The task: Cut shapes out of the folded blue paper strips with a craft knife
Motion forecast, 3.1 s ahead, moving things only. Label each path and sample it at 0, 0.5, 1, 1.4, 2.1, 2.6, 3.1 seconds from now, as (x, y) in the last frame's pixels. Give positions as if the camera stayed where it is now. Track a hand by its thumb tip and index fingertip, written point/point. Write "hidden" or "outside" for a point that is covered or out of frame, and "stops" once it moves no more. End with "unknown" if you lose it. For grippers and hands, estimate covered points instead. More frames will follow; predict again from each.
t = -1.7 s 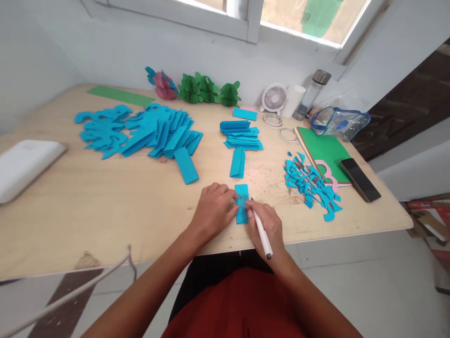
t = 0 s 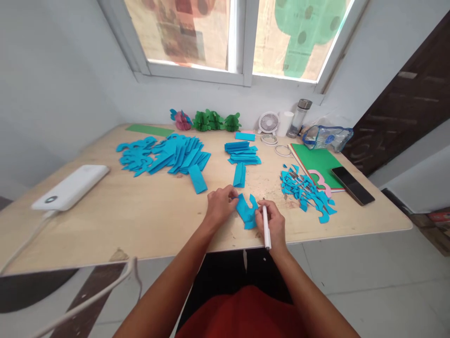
folded blue paper strip: (243, 208) (198, 176) stops
left hand: (234, 198)/(235, 198) (198, 166)/(199, 160) (234, 185)/(238, 186) (231, 185)/(233, 187) (232, 185)/(235, 186) stops

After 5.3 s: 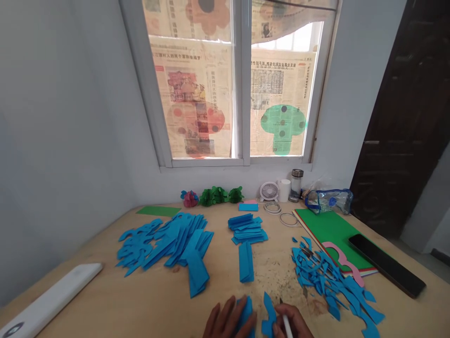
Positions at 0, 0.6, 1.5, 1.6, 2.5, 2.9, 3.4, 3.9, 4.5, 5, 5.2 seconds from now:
blue cut-out paper template: hidden (264, 325) (255, 326) (255, 327) (255, 326) stops
folded blue paper strip: (245, 316) (255, 320) (255, 325) (254, 324) (254, 323) stops
left hand: outside/(258, 318) outside/(262, 313) outside/(254, 323) outside/(254, 319) (243, 336)/(254, 316) (244, 336)/(254, 321) (243, 335)/(254, 320) (243, 336)/(253, 315) (243, 335)/(253, 328) (243, 333)/(252, 318) (243, 335)/(252, 321)

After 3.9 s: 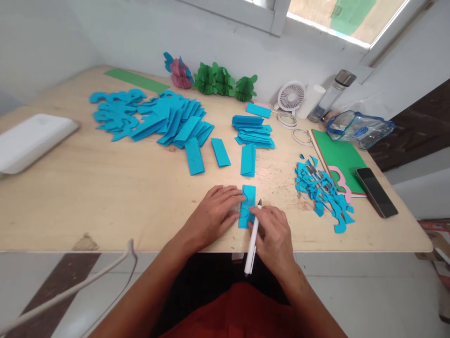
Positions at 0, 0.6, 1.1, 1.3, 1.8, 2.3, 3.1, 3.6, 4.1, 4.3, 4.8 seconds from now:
white pen-shaped tool: (253, 238) (253, 238) (253, 236) (254, 234) (253, 234) (252, 231) (250, 229) (249, 227) (249, 224) (249, 223) (246, 221)
right hand: (259, 224)/(247, 210) (258, 223)/(246, 208) (258, 222)/(247, 206) (258, 222)/(247, 206) (258, 221)/(247, 205) (258, 219)/(247, 202) (256, 217)/(246, 200) (254, 214)/(247, 199) (254, 213)/(247, 198) (255, 212)/(249, 198) (252, 209)/(248, 196)

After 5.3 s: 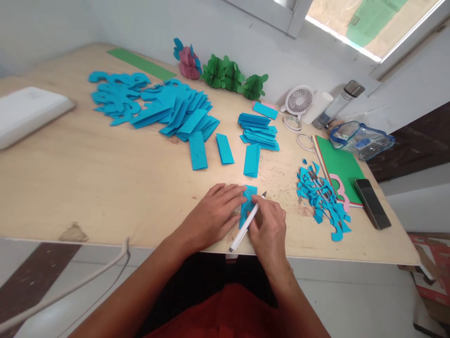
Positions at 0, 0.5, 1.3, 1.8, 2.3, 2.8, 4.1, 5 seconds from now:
white pen-shaped tool: (247, 223) (247, 224) (248, 228) (247, 230) stops
left hand: (237, 213)/(249, 202) (236, 212)/(249, 200) (236, 211)/(247, 201) (236, 212)/(247, 201) (236, 212)/(247, 202) (237, 212)/(246, 204) (237, 210)/(243, 211) (236, 212)/(244, 211)
right hand: (253, 212)/(251, 198) (253, 213)/(250, 199) (256, 216)/(253, 203) (256, 218)/(251, 205) (256, 220)/(249, 206) (255, 219)/(249, 206) (259, 223)/(251, 211) (256, 222)/(251, 210)

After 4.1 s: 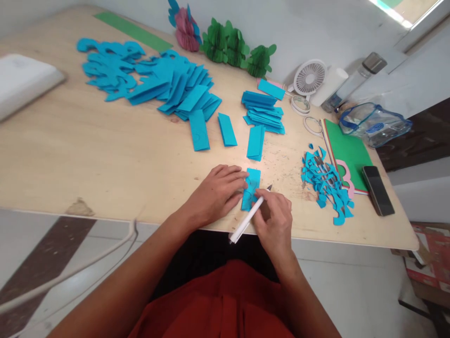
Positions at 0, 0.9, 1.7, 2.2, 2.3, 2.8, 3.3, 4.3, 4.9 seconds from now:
white pen-shaped tool: (250, 215) (248, 213) (248, 212) (248, 212) (249, 212) (248, 211) (249, 212) (248, 212) (298, 221)
right hand: (261, 206)/(254, 193) (259, 204)/(254, 193) (258, 205)/(254, 192) (257, 205)/(253, 192) (257, 205)/(254, 192) (257, 205)/(253, 192) (256, 204)/(254, 193) (255, 204)/(253, 193) (272, 208)/(263, 200)

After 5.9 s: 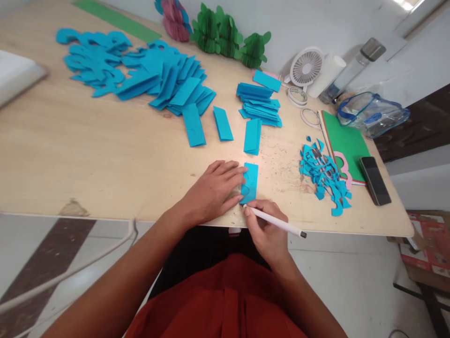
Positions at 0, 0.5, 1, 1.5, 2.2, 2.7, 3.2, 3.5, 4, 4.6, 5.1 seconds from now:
white pen-shaped tool: (275, 222) (277, 223) (283, 220) (285, 218) (284, 219) (282, 220) (279, 220) (278, 219) (279, 214) (277, 207) (275, 205)
right hand: (250, 208)/(246, 213) (252, 207)/(248, 213) (259, 206)/(254, 211) (262, 205)/(257, 208) (263, 205)/(259, 207) (264, 204)/(258, 206) (265, 202)/(256, 203) (264, 201)/(256, 201) (264, 198)/(256, 198) (261, 194)/(254, 193) (260, 192)/(253, 192)

